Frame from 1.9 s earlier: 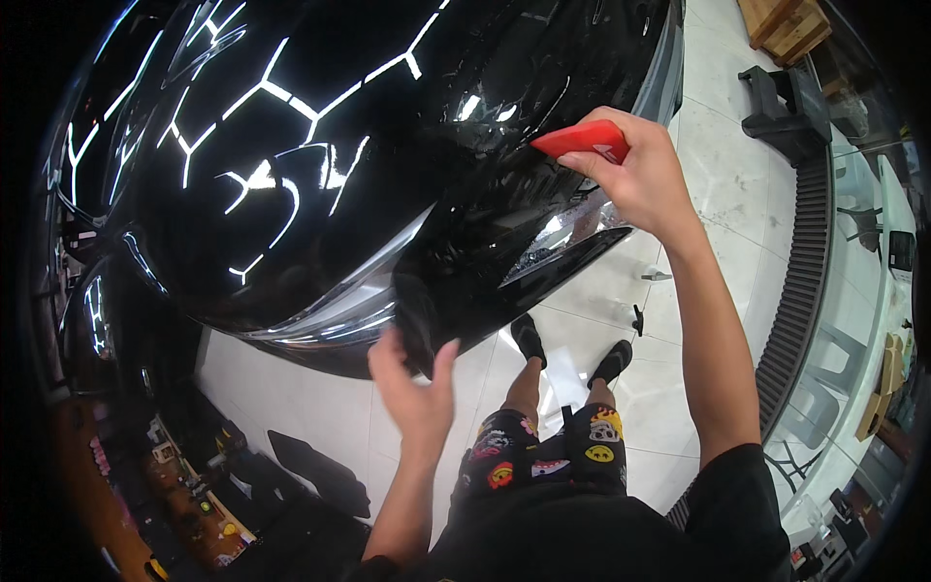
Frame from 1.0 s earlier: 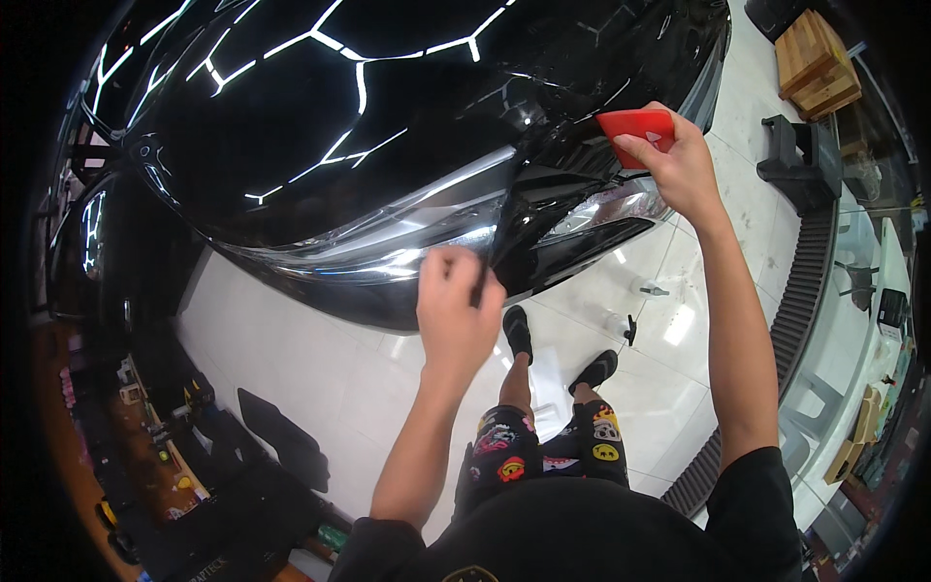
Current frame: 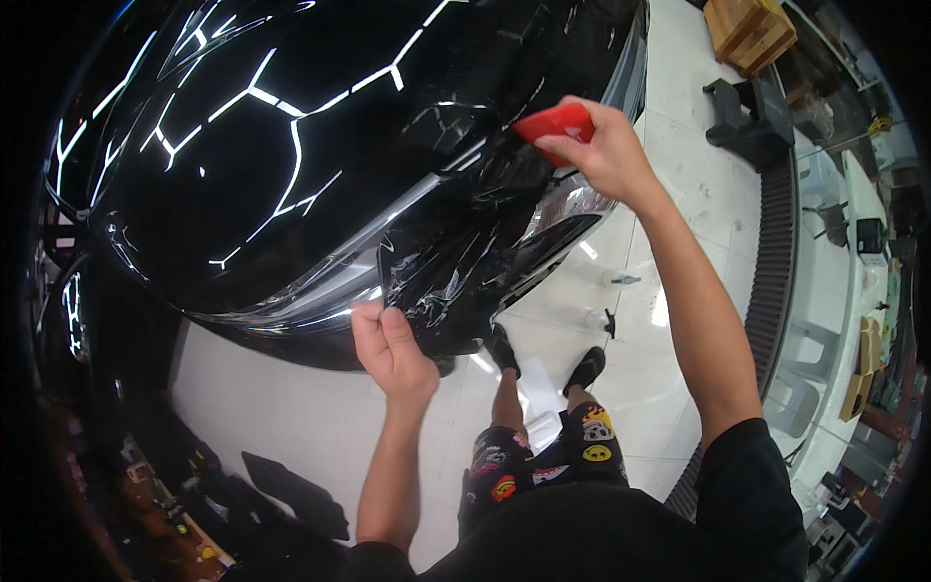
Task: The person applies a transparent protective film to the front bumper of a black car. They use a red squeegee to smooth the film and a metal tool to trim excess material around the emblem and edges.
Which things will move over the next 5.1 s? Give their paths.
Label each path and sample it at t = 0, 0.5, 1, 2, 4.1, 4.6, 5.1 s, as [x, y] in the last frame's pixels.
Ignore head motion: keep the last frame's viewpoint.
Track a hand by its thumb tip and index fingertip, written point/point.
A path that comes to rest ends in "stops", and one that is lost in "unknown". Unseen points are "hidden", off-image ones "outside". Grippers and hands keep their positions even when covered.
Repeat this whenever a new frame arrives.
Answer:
red squeegee: [557, 127] [544, 136] [576, 119] [493, 164] [590, 128] [513, 186] [554, 124]
glossy dark protective film sheet: [451, 247] [530, 238] [498, 224] [483, 242] [481, 219] [486, 218] [484, 211]
left hand: [386, 304]/[396, 312] [540, 387]/[520, 375] [472, 362]/[472, 353] [448, 350]/[444, 354] [439, 341]/[435, 358] [440, 338]/[435, 351] [433, 324]/[426, 339]
right hand: [540, 143]/[544, 129] [536, 153]/[538, 138] [560, 135]/[560, 123] [502, 171]/[505, 164] [586, 146]/[583, 124] [539, 183]/[537, 176] [589, 141]/[568, 127]

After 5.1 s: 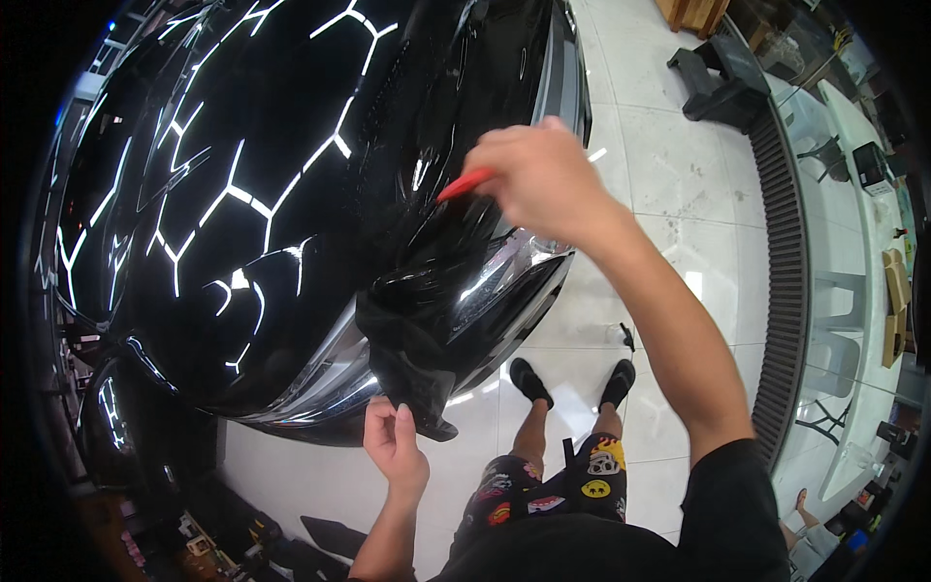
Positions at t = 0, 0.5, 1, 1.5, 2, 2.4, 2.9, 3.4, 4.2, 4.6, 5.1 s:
red squeegee: [465, 183] [462, 248] [490, 246] [568, 500] [584, 435] [233, 196] [190, 194] stops
slim metal knife: hidden hidden hidden hidden hidden hidden [541, 332] [447, 305] [469, 314] [467, 316] [503, 319]
glossy dark protective film sheet: [415, 298] [406, 315] [416, 296] [409, 299] [409, 299] [409, 299] [379, 321] [394, 324] [398, 324] [405, 324] [412, 323]
left hand: [403, 406]/[400, 419] [398, 410]/[398, 424] [387, 403]/[386, 412] [383, 426]/[371, 414] [539, 410]/[546, 410] [186, 155]/[190, 174] [362, 342]/[331, 337] [363, 331]/[365, 338] [354, 335]/[361, 338] [404, 354]/[403, 349] [400, 357]/[399, 343]
right hand: [501, 191]/[474, 186] [481, 228]/[460, 230] [521, 246]/[497, 230] [595, 482]/[581, 463] unknown

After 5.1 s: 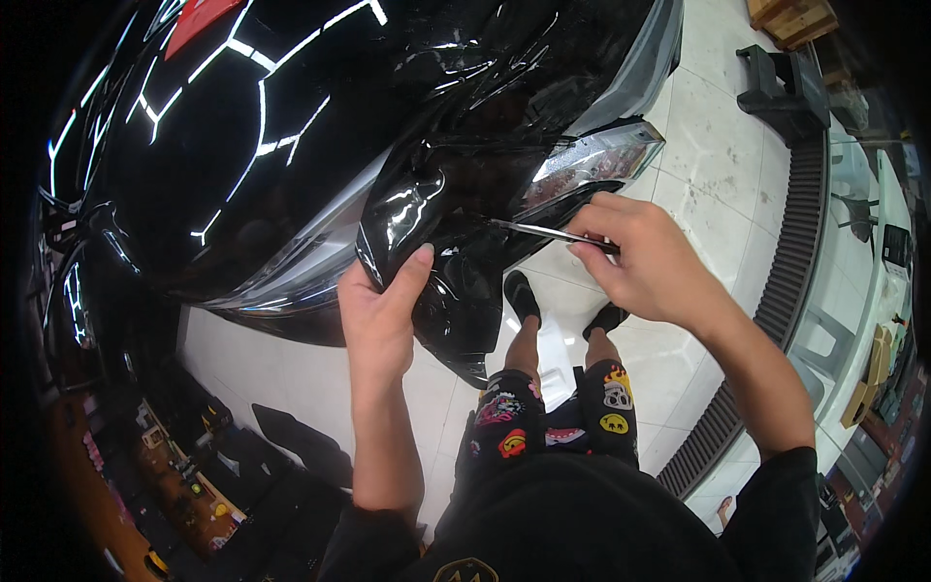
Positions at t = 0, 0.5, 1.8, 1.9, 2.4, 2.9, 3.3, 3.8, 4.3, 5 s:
slim metal knife: [557, 234] [571, 184] hidden hidden hidden hidden hidden hidden hidden hidden
glossy dark protective film sheet: [451, 211] [450, 167] outside outside outside outside outside outside outside outside
left hand: [422, 251]/[422, 234] [400, 244]/[389, 240] [605, 270]/[589, 251] [673, 246]/[657, 228] [786, 227]/[772, 213] outside outside unknown
right hand: [586, 249]/[584, 242] [591, 209]/[568, 175] [889, 338]/[902, 338] unknown

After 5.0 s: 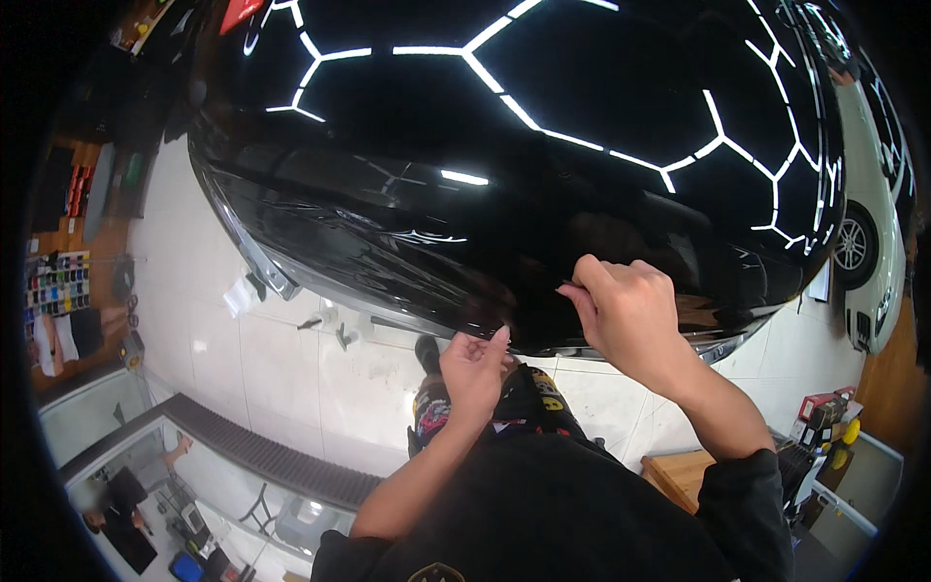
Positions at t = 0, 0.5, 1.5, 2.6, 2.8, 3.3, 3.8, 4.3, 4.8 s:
slim metal knife: hidden hidden [522, 428] [511, 362] [507, 372] [508, 380] [523, 417] [576, 349] [578, 331]
glossy dark protective film sheet: [487, 298] [511, 259] [511, 259] [513, 276] [517, 277] [518, 276] [525, 267] [515, 264] [514, 263]
left hand: [505, 330]/[498, 337] [408, 394]/[408, 391] [485, 327]/[483, 326] [498, 336]/[481, 352] [495, 336]/[475, 350] [494, 333]/[467, 350] [512, 342]/[506, 348] [518, 338]/[512, 337] [521, 338]/[513, 338]
right hand: [570, 289]/[589, 290] [473, 556]/[479, 522] [517, 447]/[517, 440] [487, 380]/[499, 388] [490, 392]/[498, 398] [494, 402]/[503, 412] [524, 439]/[531, 444] [593, 372]/[597, 368] [606, 344]/[601, 338]

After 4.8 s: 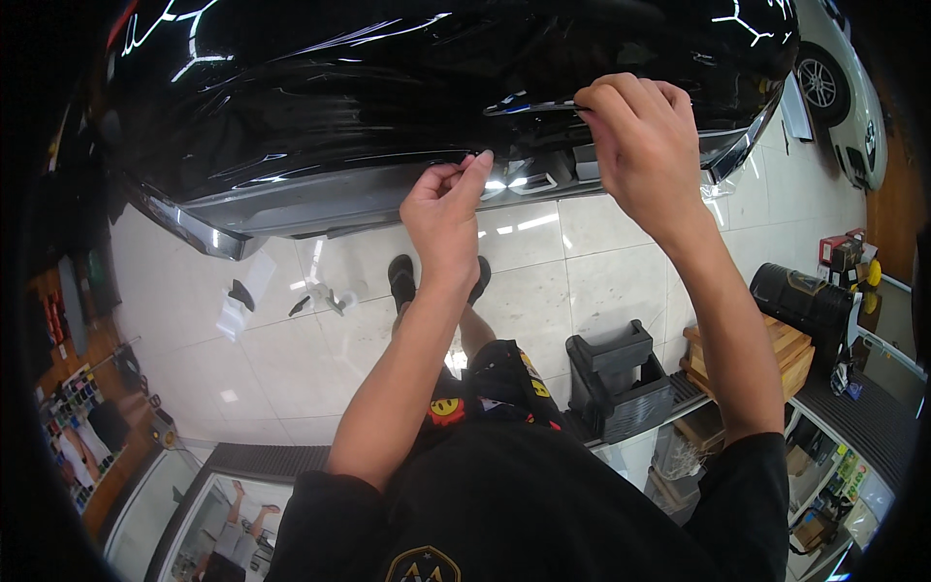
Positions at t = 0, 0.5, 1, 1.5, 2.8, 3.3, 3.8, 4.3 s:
slim metal knife: [550, 106] [542, 91] [577, 134] [561, 171] [569, 179] [586, 195] [651, 199] [586, 113]
glossy dark protective film sheet: [458, 109] [458, 109] [470, 112] [477, 119] [501, 114] [499, 109] [493, 103] [491, 103]
left hand: [485, 156]/[478, 164] [489, 158]/[476, 161] [485, 158]/[476, 162] [488, 168]/[481, 170] [528, 158]/[524, 166] [528, 160]/[524, 168] [531, 154]/[521, 156] [530, 151]/[532, 152]
right hand: [594, 115]/[583, 100] [608, 94]/[571, 71] [609, 158]/[610, 151] [564, 199]/[573, 195] [573, 207]/[581, 204] [594, 218]/[602, 218] [646, 230]/[649, 192] [554, 134]/[582, 129]

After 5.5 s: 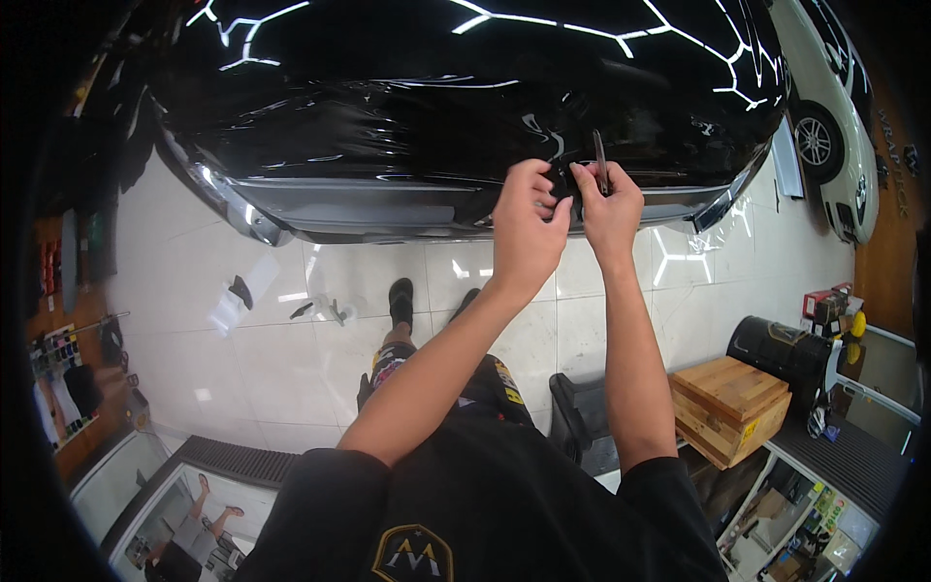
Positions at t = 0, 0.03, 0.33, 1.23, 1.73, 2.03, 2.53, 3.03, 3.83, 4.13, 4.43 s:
slim metal knife: [601, 162] [601, 162] [593, 150] [593, 148] [571, 123] [569, 117] [572, 118] [569, 118] [562, 145] [571, 148] [551, 158]
glossy dark protective film sheet: [502, 143] [501, 143] [511, 134] [501, 138] [495, 134] [484, 135] [484, 134] [488, 135] [508, 133] [518, 141] [516, 142]
left hand: [563, 196]/[545, 171] [563, 200]/[548, 169] [557, 180]/[547, 181] [527, 181]/[521, 195] [548, 175]/[535, 175] [533, 168]/[526, 179] [523, 171]/[519, 185] [511, 178]/[505, 188] [510, 150]/[505, 131] [517, 146]/[509, 117] [505, 147]/[507, 118]
right hand: [575, 166]/[583, 177] [575, 165]/[583, 176] [565, 160]/[580, 176] [565, 155]/[581, 173] [540, 144]/[572, 156] [537, 141]/[573, 153] [539, 142]/[573, 155] [533, 142]/[570, 152] [530, 162]/[549, 169] [536, 162]/[545, 170] [521, 170]/[532, 174]

